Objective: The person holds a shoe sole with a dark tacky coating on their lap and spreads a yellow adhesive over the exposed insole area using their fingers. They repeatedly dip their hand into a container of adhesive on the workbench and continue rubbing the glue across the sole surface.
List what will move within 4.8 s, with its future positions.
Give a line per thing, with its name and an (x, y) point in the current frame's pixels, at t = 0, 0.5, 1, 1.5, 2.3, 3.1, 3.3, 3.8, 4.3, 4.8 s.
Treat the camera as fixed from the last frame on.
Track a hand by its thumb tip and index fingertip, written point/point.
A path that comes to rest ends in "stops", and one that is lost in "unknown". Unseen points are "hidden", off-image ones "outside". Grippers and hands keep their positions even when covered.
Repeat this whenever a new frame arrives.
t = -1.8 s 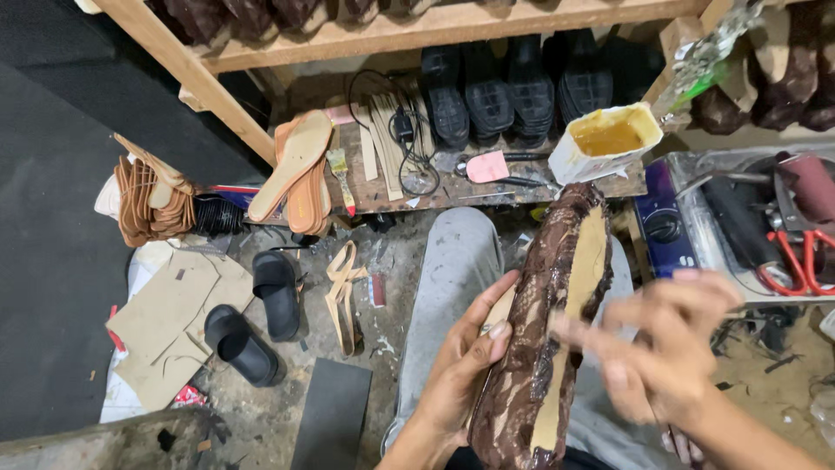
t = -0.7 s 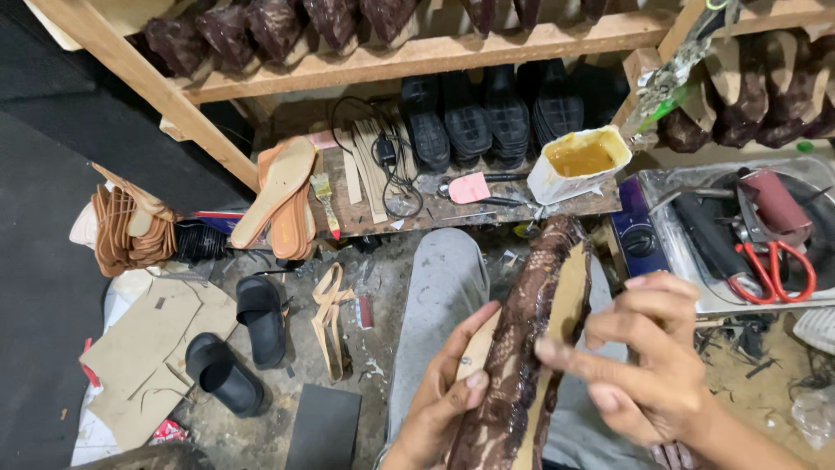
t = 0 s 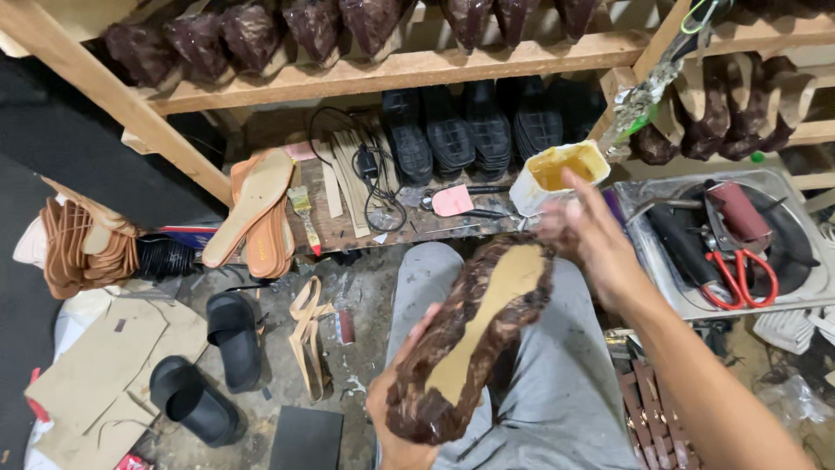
brown fabric-wrapped wedge shoe sole: (470, 337) (456, 330) (486, 334) (504, 350) (507, 351) (487, 333) (482, 325) (474, 320) (470, 324) (486, 319)
left hand: (454, 373)/(427, 321) (465, 384)/(425, 329) (493, 396)/(465, 349) (501, 410)/(482, 369) (504, 409)/(486, 366) (486, 385)/(463, 338) (486, 375)/(462, 330) (479, 365)/(450, 320) (470, 367)/(439, 317) (496, 369)/(465, 320)
right hand: (572, 209)/(569, 178) (560, 167)/(586, 178) (602, 388)/(506, 330) (599, 442)/(531, 354) (610, 460)/(536, 376) (555, 392)/(519, 348) (551, 379)/(514, 342) (580, 368)/(529, 337) (545, 178)/(570, 170) (579, 318)/(532, 275)

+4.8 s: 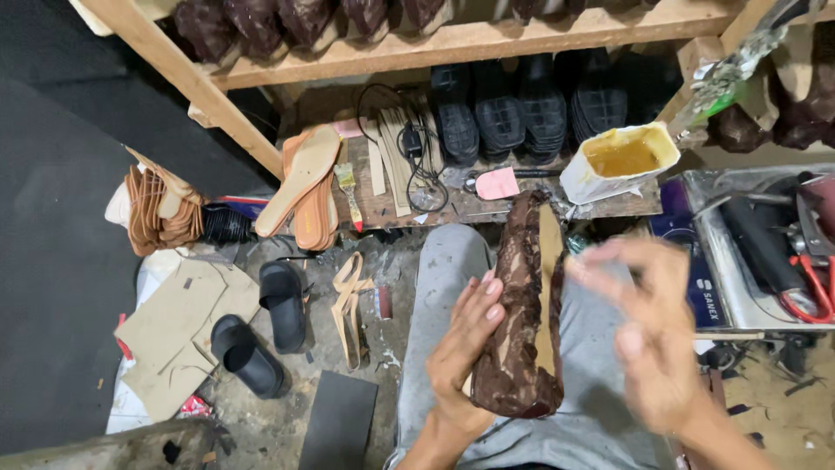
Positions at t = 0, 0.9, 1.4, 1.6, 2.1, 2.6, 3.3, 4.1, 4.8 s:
brown fabric-wrapped wedge shoe sole: (522, 308) (531, 322) (533, 325) (538, 326) (546, 333) (550, 352) (540, 362) (515, 360) (521, 360)
left hand: (529, 360)/(500, 307) (540, 374)/(517, 320) (541, 369)/(522, 312) (542, 378)/(524, 316) (549, 374)/(536, 313) (547, 385)/(540, 312) (543, 411)/(527, 324) (453, 339)/(476, 297) (492, 349)/(484, 293)
right hand: (624, 317)/(576, 266) (631, 420)/(571, 349) (627, 419)/(569, 351) (630, 432)/(575, 357) (629, 422)/(576, 350) (640, 423)/(576, 347) (674, 406)/(582, 356) (611, 165)/(626, 176) (581, 378)/(552, 279)

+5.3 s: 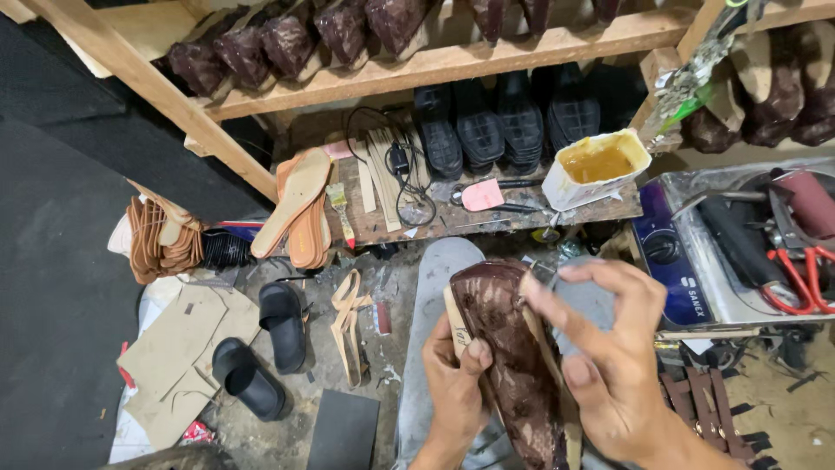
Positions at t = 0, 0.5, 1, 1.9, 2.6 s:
brown fabric-wrapped wedge shoe sole: (513, 366) (513, 366) (513, 361) (502, 351) (508, 360)
left hand: (479, 343)/(481, 308) (481, 326)/(489, 302) (473, 323)/(493, 300) (456, 305)/(470, 310) (474, 313)/(488, 297)
right hand: (563, 357)/(533, 283) (547, 352)/(535, 281) (542, 346)/(520, 291) (593, 159)/(614, 173) (562, 329)/(530, 262)

